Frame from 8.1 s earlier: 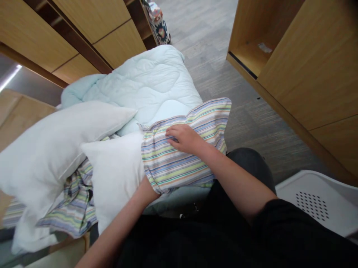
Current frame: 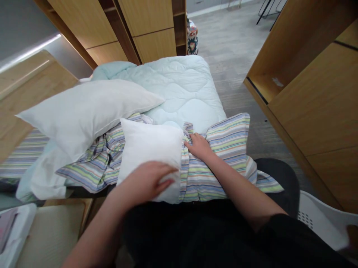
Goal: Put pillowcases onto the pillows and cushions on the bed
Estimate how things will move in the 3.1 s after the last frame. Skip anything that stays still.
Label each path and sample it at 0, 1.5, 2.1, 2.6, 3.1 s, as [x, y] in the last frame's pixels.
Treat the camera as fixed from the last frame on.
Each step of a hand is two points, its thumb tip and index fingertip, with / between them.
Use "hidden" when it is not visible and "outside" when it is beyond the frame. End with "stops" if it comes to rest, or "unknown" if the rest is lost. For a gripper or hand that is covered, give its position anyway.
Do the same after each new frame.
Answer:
small white cushion: [154, 156] [148, 170] [163, 164] [174, 155] [175, 153]
striped pillowcase: [218, 160] [206, 162] [212, 156] [218, 150] [223, 154]
left hand: [172, 180]/[178, 172] [172, 160]/[173, 151] [139, 173]/[141, 162] [155, 163]/[150, 155] [166, 163]/[153, 152]
right hand: [184, 141]/[188, 136] [186, 167]/[181, 153] [202, 158]/[201, 143] [203, 187]/[202, 180] [195, 195]/[191, 193]

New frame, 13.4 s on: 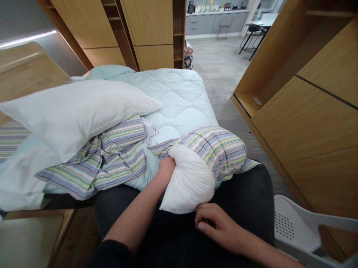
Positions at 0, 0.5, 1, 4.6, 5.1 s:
small white cushion: [188, 172] [189, 171] [195, 145] [216, 165] [213, 166]
striped pillowcase: [215, 151] [216, 151] [219, 133] [221, 146] [218, 147]
right hand: [196, 226]/[192, 229] [177, 193]/[176, 182] [194, 158]/[196, 146] unknown

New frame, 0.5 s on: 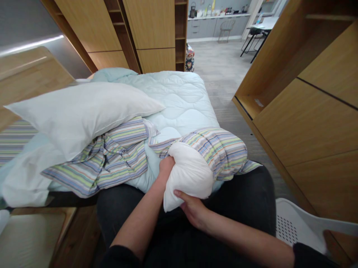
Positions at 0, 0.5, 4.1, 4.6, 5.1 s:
small white cushion: [190, 171] [196, 146] [216, 164] [214, 166] [215, 160]
striped pillowcase: [217, 151] [220, 133] [221, 146] stops
left hand: [175, 162]/[175, 163] [180, 169]/[183, 167] [216, 172]/[216, 163] [209, 156]/[210, 153] [214, 159]/[211, 156]
right hand: [178, 192]/[177, 181] [195, 158]/[197, 146] unknown

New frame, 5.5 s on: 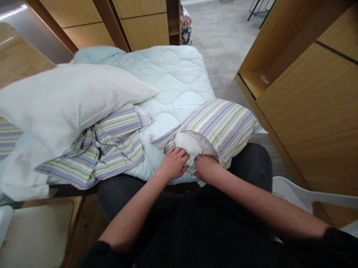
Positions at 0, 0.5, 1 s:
small white cushion: [199, 144] [211, 143] [210, 141]
striped pillowcase: [215, 132] [214, 130] [209, 138]
left hand: [188, 167]/[188, 159] [212, 171]/[204, 169] [205, 146]/[197, 150]

